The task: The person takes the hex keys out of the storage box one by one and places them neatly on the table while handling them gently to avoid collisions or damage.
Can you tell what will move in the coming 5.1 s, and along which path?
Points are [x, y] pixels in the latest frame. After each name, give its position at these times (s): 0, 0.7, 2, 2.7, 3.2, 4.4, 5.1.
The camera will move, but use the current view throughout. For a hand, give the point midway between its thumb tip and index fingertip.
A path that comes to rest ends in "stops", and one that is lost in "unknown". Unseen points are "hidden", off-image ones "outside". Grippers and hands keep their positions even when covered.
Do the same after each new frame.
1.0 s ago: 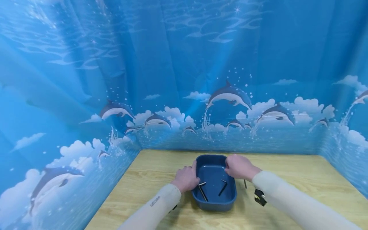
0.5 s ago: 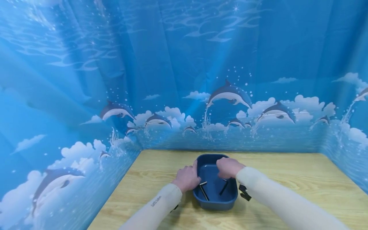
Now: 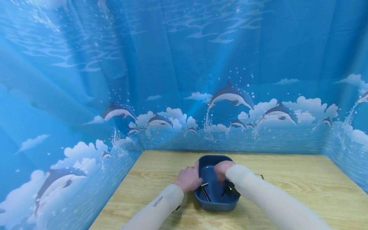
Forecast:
black hex key: [225, 190] hidden hidden hidden [217, 174] [254, 177] [272, 183]

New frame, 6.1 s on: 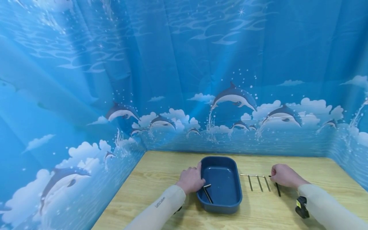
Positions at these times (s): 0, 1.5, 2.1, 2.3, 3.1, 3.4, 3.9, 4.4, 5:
right hand: [273, 179] [270, 176] [270, 176] [270, 176] [243, 172] [229, 172] [213, 180] [206, 184] [208, 187]

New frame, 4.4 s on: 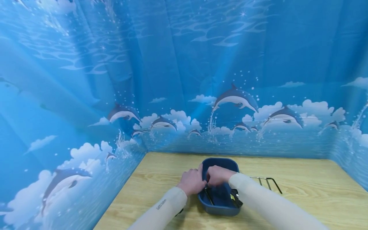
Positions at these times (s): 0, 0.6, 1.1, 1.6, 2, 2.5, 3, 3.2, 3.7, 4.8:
black hex key: [210, 197] [210, 197] [214, 196] [217, 195] hidden hidden hidden hidden hidden [254, 179]

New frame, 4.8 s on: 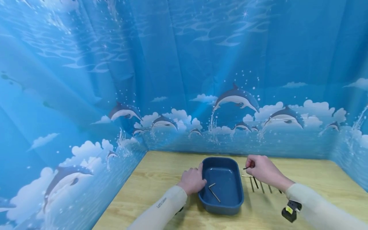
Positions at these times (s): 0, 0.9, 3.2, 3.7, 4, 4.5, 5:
black hex key: [254, 178] [285, 185] hidden [284, 187] [284, 187] hidden hidden
right hand: [248, 171] [276, 175] unknown

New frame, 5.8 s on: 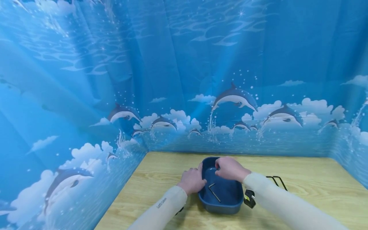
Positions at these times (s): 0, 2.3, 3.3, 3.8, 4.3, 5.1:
silver hex key: [213, 193] hidden [229, 189] [236, 181] [250, 175] hidden
right hand: [216, 173] [211, 181] [223, 180] [231, 174] [246, 167] unknown

